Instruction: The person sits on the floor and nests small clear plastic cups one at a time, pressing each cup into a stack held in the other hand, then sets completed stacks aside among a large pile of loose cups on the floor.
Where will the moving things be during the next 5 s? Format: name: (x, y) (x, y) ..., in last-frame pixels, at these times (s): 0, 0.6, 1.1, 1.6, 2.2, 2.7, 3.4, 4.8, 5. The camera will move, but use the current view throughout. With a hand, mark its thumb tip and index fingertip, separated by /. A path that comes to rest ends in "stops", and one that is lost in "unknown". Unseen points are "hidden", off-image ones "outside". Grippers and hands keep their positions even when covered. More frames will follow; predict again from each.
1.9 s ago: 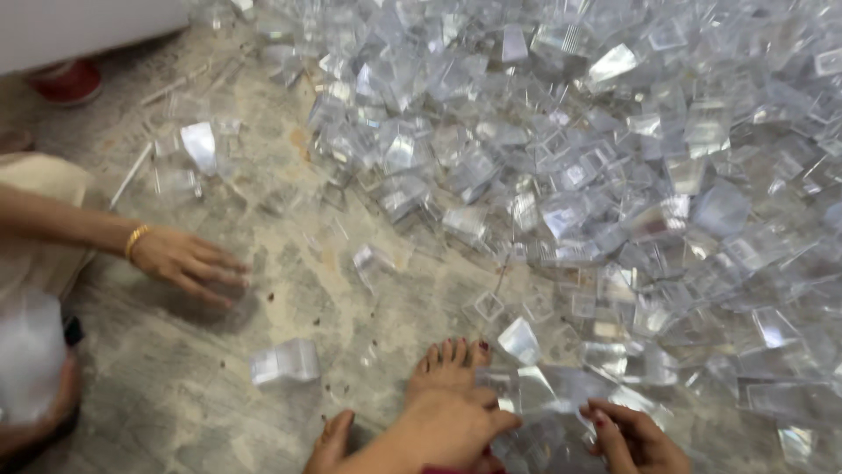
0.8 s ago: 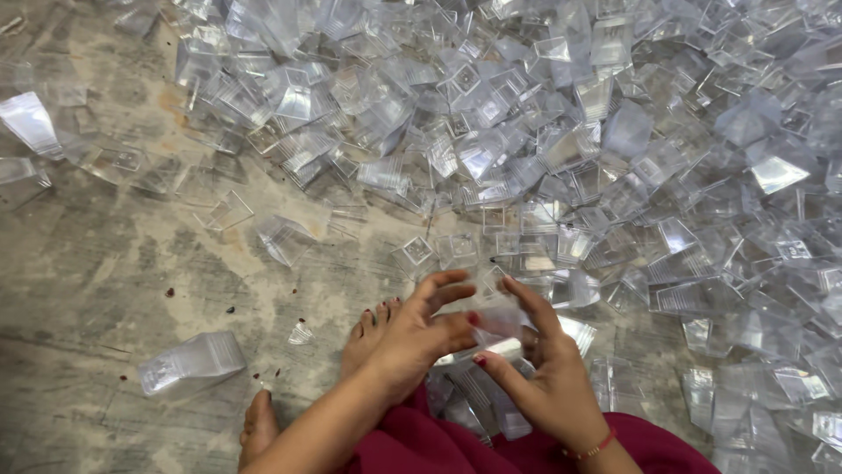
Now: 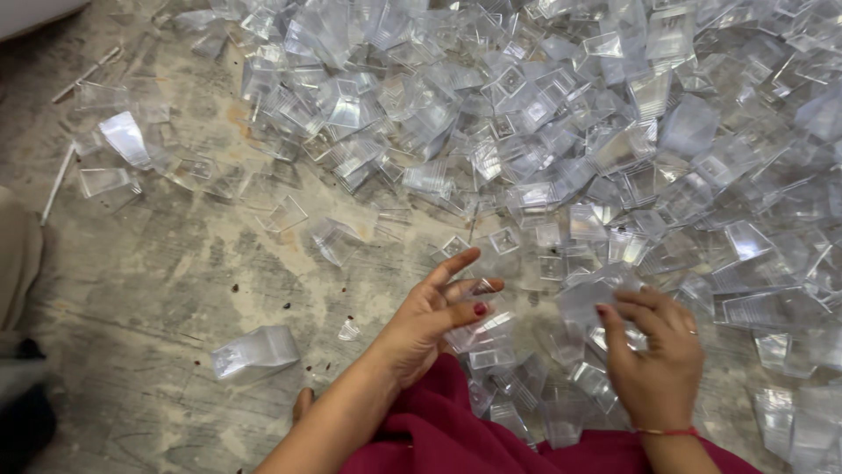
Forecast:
stack of clear plastic cups: (471, 305) (475, 330) (446, 309) (469, 316) (494, 327) (492, 316) (487, 318) (490, 343) (447, 312)
clear plastic cup: (595, 298) (549, 307) hidden hidden hidden hidden hidden hidden hidden
clear plastic cup: hidden hidden (523, 309) (563, 299) (515, 326) (521, 312) (543, 316) hidden hidden
left hand: (476, 310)/(476, 258) (475, 312)/(487, 277) (438, 275)/(460, 266) (479, 321)/(483, 271) (509, 332)/(505, 290) (511, 324)/(504, 287) (516, 341)/(506, 287) (512, 329)/(516, 308) (445, 263)/(471, 268)
right hand: (602, 311)/(612, 307) (599, 314)/(587, 295) (511, 330)/(519, 303) (595, 302)/(583, 296) (536, 333)/(512, 318) (539, 333)/(516, 315) (569, 324)/(556, 312) (589, 320)/(541, 339) (535, 337)/(532, 320)

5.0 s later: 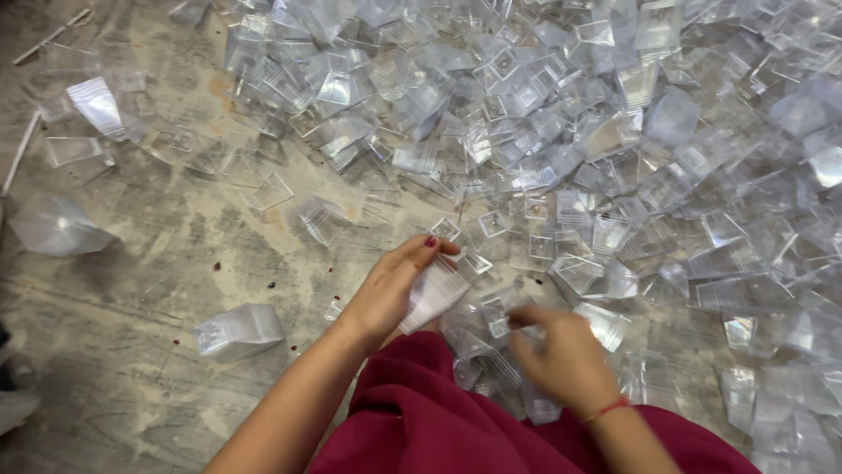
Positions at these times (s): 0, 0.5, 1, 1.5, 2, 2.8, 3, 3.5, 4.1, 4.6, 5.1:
stack of clear plastic cups: (433, 294) (449, 322) (485, 306) (473, 300) (483, 331) (487, 342) (463, 332) (460, 329) (462, 331) (484, 313) (264, 396)
clear plastic cup: (507, 313) (536, 297) (501, 308) hidden hidden hidden hidden hidden hidden hidden hidden
clear plastic cup: hidden hidden hidden (539, 305) (498, 327) hidden hidden hidden hidden hidden hidden
clear plastic cup: hidden hidden hidden hidden hidden hidden (576, 272) (563, 276) (540, 287) (504, 306) hidden
left hand: (433, 245)/(458, 251) (469, 306)/(478, 275) (511, 335)/(501, 275) (494, 325)/(485, 272) (501, 337)/(502, 296) (518, 359)/(526, 316) (480, 286)/(494, 290) (467, 279)/(486, 274) (471, 291)/(484, 273) (497, 326)/(492, 266) (286, 409)/(272, 368)
right hand: (517, 321)/(515, 304) (573, 304)/(546, 289) (523, 343)/(501, 323) (572, 312)/(559, 300) (558, 335)/(515, 319) (513, 352)/(510, 349) (584, 279)/(596, 278) (559, 287)/(581, 263) (566, 299)/(556, 289) (534, 324)/(525, 315) (572, 304)/(580, 285)

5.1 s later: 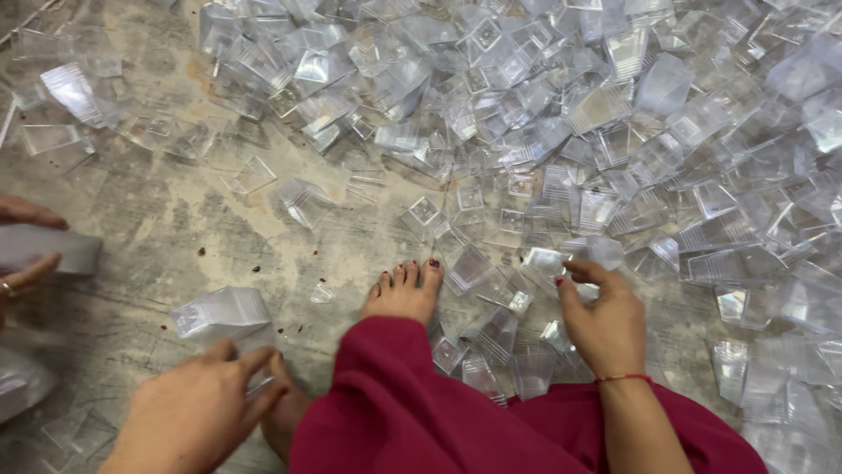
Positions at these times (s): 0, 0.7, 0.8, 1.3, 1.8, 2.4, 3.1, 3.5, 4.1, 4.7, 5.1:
stack of clear plastic cups: (253, 379) (209, 333) (203, 326) (188, 335) stops
stack of clear plastic cups: hidden hidden hidden (423, 293) (439, 279) (428, 270) (448, 295) (426, 292) (425, 300) (451, 284) (433, 283)
clear plastic cup: (546, 266) (561, 276) (568, 261) (473, 269) (468, 272) (512, 250) hidden hidden hidden hidden hidden
clear plastic cup: hidden hidden hidden hidden hidden hidden hidden (594, 246) (530, 259) (482, 268) hidden
left hand: (277, 392)/(263, 352) (238, 344)/(215, 327) (226, 341)/(205, 349) (440, 278)/(443, 252) (460, 299)/(455, 237) (455, 276)/(452, 229) (474, 303)/(475, 285) (425, 244)/(448, 247) (445, 280)/(447, 262) (471, 290)/(464, 263) (444, 276)/(445, 258)
right hand: (563, 282)/(571, 262) (567, 271)/(571, 258) (578, 269)/(590, 251) (495, 285)/(490, 267) (509, 290)/(494, 280) (548, 273)/(539, 263) (484, 314)/(472, 307) (599, 270)/(598, 256) (589, 258)/(575, 265) (515, 291)/(500, 291) (597, 259)/(583, 260)

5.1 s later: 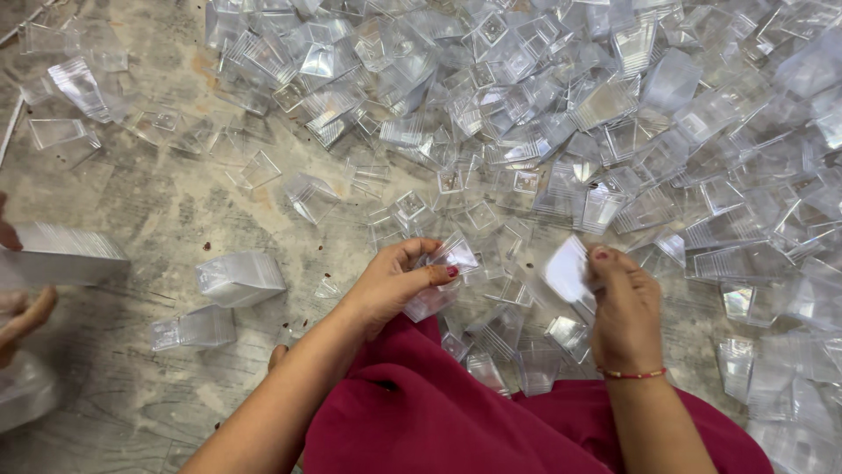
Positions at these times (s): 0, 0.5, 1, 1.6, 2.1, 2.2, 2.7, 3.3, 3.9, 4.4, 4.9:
stack of clear plastic cups: (437, 279) (455, 301) (424, 280) (458, 288) (377, 277) (280, 255) hidden hidden hidden hidden hidden
stack of clear plastic cups: hidden hidden hidden hidden hidden hidden hidden hidden (509, 295) (502, 259) (486, 263)
clear plastic cup: hidden hidden hidden hidden hidden hidden hidden hidden (622, 224) (523, 257) (523, 254)
left hand: (448, 273)/(449, 255) (473, 301)/(473, 279) (408, 236)/(438, 234) (471, 317)/(473, 251) (412, 277)/(417, 242) (319, 274)/(317, 234) (220, 250)/(225, 245) (442, 248)/(459, 223) (521, 331)/(524, 303) (530, 290)/(519, 226) (511, 287)/(485, 200)
right hand: (602, 256)/(587, 257) (483, 323)/(467, 326) (521, 276)/(520, 257) (511, 291)/(490, 309) (508, 295)/(492, 271) (524, 283)/(512, 261) (542, 274)/(537, 259) (702, 258)/(716, 245) (620, 235)/(638, 230) (556, 286)/(542, 275) (546, 284)/(531, 271)

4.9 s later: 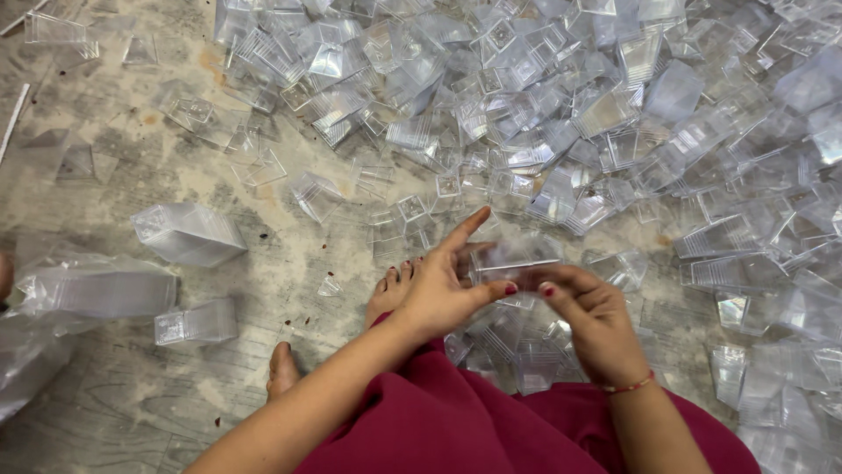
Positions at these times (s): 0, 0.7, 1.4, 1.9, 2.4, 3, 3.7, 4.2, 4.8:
stack of clear plastic cups: (487, 266) (485, 274) (471, 260) (467, 253) (472, 282) (481, 275) (436, 266) (420, 275) (432, 274)
clear plastic cup: (524, 258) (517, 273) (578, 252) (569, 255) (538, 260) (522, 271) hidden hidden hidden
left hand: (511, 290)/(487, 203) (501, 308)/(497, 231) (491, 293)/(492, 231) (480, 288)/(476, 212) (506, 319)/(496, 238) (500, 309)/(500, 233) (436, 246)/(446, 224) (421, 259)/(430, 233) (445, 277)/(447, 234)
right hand: (545, 288)/(530, 274) (549, 292)/(545, 280) (618, 265)/(623, 260) (611, 268)/(614, 262) (572, 283)/(571, 274) (549, 292)/(531, 285) (586, 200)/(587, 192) (525, 178)/(532, 180) (517, 182)/(525, 182)

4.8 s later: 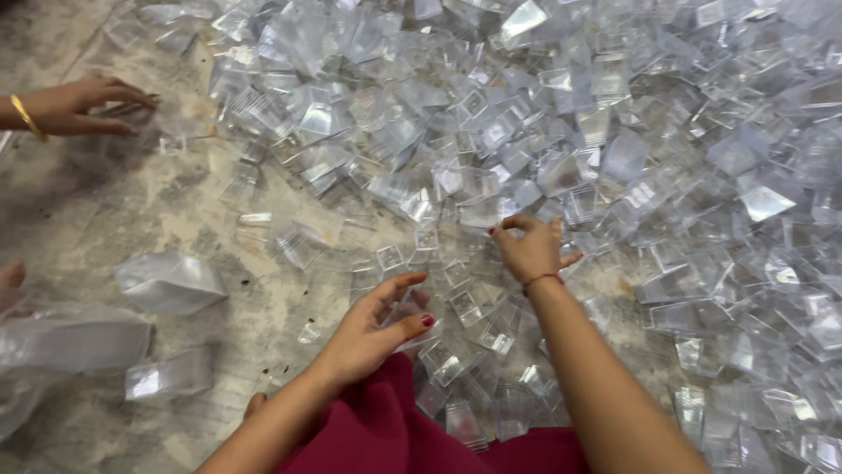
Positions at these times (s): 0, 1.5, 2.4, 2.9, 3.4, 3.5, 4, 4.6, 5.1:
stack of clear plastic cups: (168, 375) (168, 375) (168, 375) (184, 360) (182, 348) (181, 344) (194, 312) (194, 325) (194, 325)
stack of clear plastic cups: (410, 320) (436, 306) (396, 332) hidden hidden hidden hidden hidden hidden
clear plastic cup: (482, 213) (486, 317) (560, 315) (535, 306) (525, 311) (522, 311) (515, 311) (485, 307) (475, 321)
left hand: (423, 323)/(425, 280) (455, 322)/(458, 286) (388, 300)/(417, 292) (178, 376)/(194, 335) (224, 355)/(219, 313) (215, 353)/(163, 300) (222, 321)/(155, 278) (389, 306)/(388, 276) (488, 328)/(483, 287)
right hand: (491, 230)/(498, 230) (506, 332)/(496, 323) (583, 320)/(578, 309) (559, 306)/(552, 298) (553, 309)/(544, 300) (552, 309)/(543, 300) (547, 308)/(537, 299) (519, 321)/(501, 296) (503, 340)/(486, 309)

